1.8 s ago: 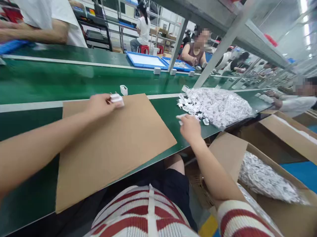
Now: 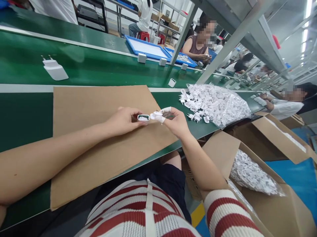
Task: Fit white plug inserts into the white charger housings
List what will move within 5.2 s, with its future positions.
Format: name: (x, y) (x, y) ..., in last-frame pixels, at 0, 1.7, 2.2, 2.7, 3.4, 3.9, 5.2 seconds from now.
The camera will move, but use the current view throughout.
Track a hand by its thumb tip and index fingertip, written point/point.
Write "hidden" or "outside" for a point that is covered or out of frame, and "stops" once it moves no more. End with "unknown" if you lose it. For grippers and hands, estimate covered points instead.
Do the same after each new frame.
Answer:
white charger housing: (144, 118) (113, 71) (102, 70) stops
white plug insert: (156, 117) (110, 65) (98, 63) stops
white charger housing: (172, 82) (172, 82) (172, 82) (175, 84) (150, 126) (141, 128) (156, 133)
white plug insert: hidden hidden (195, 113) (213, 115) (168, 132) (143, 125) (157, 129)
left hand: (147, 123)/(144, 119) (125, 74)/(108, 70) (153, 82)/(142, 70) (167, 88)/(157, 84) (147, 131)/(143, 124) (146, 131)/(144, 120) (150, 132)/(135, 132)
right hand: (155, 117)/(159, 115) (164, 138)/(161, 133) (191, 119)/(187, 117) (199, 117)/(197, 113) (162, 132)/(164, 130) (149, 124)/(145, 118) (154, 127)/(153, 115)

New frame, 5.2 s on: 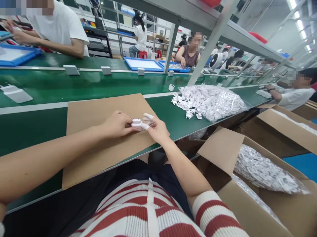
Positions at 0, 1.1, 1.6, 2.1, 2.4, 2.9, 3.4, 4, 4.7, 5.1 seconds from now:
white charger housing: (136, 124) (144, 136) (153, 163) (130, 92) (113, 84) (41, 73) stops
white plug insert: (136, 120) (144, 127) (155, 147) (127, 87) (112, 80) (29, 65) stops
white charger housing: (171, 87) (171, 87) (171, 87) (171, 87) (171, 87) (171, 87) (148, 87) (140, 114) (137, 114) (137, 114)
white plug insert: hidden hidden hidden hidden (184, 116) (185, 109) (184, 111) (150, 117) (137, 112) (137, 111)
left hand: (140, 129)/(129, 131) (141, 136)/(143, 138) (138, 152)/(142, 147) (132, 99)/(126, 97) (117, 89)/(108, 87) (140, 88)/(137, 74) (148, 92)/(144, 89) (147, 122)/(146, 118) stops
right hand: (144, 124)/(143, 115) (143, 141)/(144, 125) unknown

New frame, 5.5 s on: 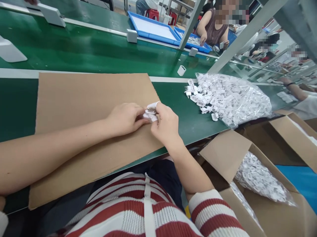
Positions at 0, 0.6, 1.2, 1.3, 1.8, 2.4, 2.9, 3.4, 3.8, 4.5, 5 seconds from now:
white charger housing: (148, 115) (157, 111) (109, 55) (108, 56) (48, 22) stops
white plug insert: (150, 113) (157, 105) (106, 48) (105, 47) outside stops
left hand: (148, 118)/(142, 120) (149, 109)/(144, 104) (113, 61)/(91, 51) (112, 63)/(87, 44) (7, 186)/outside (2, 225)/outside (0, 223)/outside outside outside outside outside
right hand: (158, 121)/(150, 112) (178, 111)/(179, 100) (196, 114)/(195, 109) (196, 115)/(195, 110) (195, 118)/(196, 113) (187, 131)/(194, 121) (179, 133)/(180, 122) (183, 142)/(187, 137) (188, 140)/(188, 138) (188, 142)/(187, 144) (187, 142)/(187, 147)

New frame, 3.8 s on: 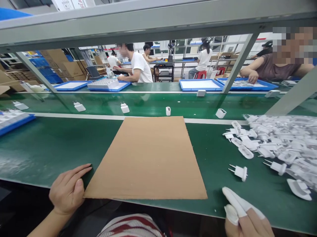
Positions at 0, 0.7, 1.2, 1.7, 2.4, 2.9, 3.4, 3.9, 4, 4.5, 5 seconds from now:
white charger housing: (168, 111) (168, 111) (168, 111) (168, 111) (168, 111) (131, 108) (163, 110) (165, 113) (162, 115) (155, 131) (148, 134)
white charger housing: (221, 113) (221, 113) (221, 113) (221, 113) (221, 113) (221, 113) (221, 113) (170, 116) (168, 119) (162, 133) (163, 127)
brown cardboard sheet: (150, 155) (150, 155) (150, 155) (150, 155) (150, 155) (150, 155) (150, 155) (134, 157) (135, 157) (134, 165) (139, 165)
left hand: (83, 181)/(93, 168) (83, 181)/(91, 167) (83, 181)/(93, 169) (84, 184)/(91, 166) (117, 129)/(120, 125) (137, 108)/(135, 104) (166, 112)/(168, 102) (171, 113)/(169, 110) (167, 115)/(166, 112) (164, 133)/(165, 126) (153, 140)/(154, 132)
right hand: (230, 206)/(227, 200) (228, 208)/(227, 212) (230, 209)/(231, 219) (228, 209)/(229, 216) (249, 215)/(238, 193) (245, 191)/(232, 189) (244, 192)/(231, 190) (242, 187)/(230, 169) (236, 187)/(228, 166) (183, 173)/(181, 165) (186, 170)/(184, 157)

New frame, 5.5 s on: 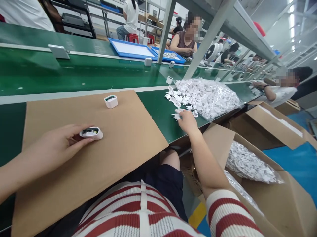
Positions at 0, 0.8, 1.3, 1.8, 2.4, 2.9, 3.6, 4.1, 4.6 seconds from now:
white charger housing: (92, 133) (83, 140) (76, 141) (74, 142) (74, 137) (87, 130) (64, 62) (43, 57) (43, 57)
white plug insert: (177, 115) (88, 129) (74, 136) (71, 139) (74, 132) (86, 126) (60, 58) (35, 51) (35, 51)
white charger housing: (170, 80) (170, 80) (170, 80) (170, 80) (170, 80) (170, 80) (170, 80) (120, 79) (126, 122)
white plug insert: hidden hidden hidden hidden hidden hidden (170, 97) (151, 88) (142, 116)
left hand: (96, 136)/(96, 129) (98, 141)/(97, 128) (98, 141)/(96, 125) (98, 141)/(97, 125) (97, 140)/(98, 126) (91, 136)/(95, 137) (81, 72)/(60, 59) (122, 75)/(118, 74) (126, 121)/(124, 119)
right hand: (181, 118)/(176, 113) (110, 123)/(104, 119) (104, 131)/(87, 127) (104, 132)/(84, 127) (106, 132)/(87, 130) (108, 131)/(95, 123) (173, 103)/(171, 101) (153, 95)/(155, 97) (142, 119)/(142, 117)

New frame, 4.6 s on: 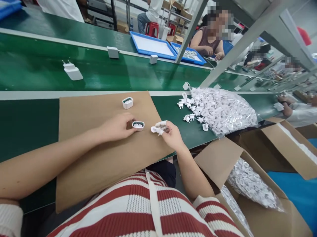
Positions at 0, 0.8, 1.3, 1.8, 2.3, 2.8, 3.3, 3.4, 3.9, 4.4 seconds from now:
white charger housing: (128, 103) (128, 103) (128, 103) (128, 103) (128, 103) (128, 103) (125, 104) (126, 104) (119, 119) (126, 124)
white charger housing: (138, 125) (129, 127) (130, 126) (133, 125) (117, 91) (94, 75) (79, 80) stops
white plug insert: (157, 130) (134, 124) (134, 124) (137, 122) (113, 89) (95, 81) (75, 73) stops
white plug insert: hidden hidden hidden hidden hidden (160, 102) (118, 121) (119, 122) (139, 138) (139, 126)
left hand: (140, 130)/(138, 125) (139, 128)/(137, 125) (139, 128)/(139, 119) (139, 127)/(135, 129) (119, 97)/(115, 92) (108, 79)/(99, 66) (126, 112)/(130, 102) (126, 111)/(129, 101) (122, 129)/(124, 114) (127, 132)/(131, 118)
right hand: (155, 129)/(155, 127) (143, 126)/(134, 123) (147, 127)/(136, 123) (145, 127)/(136, 124) (172, 107)/(173, 103) (172, 106)/(170, 100) (133, 118)/(128, 115) (127, 122)/(121, 119) (137, 141)/(141, 136) (138, 128)/(137, 125)

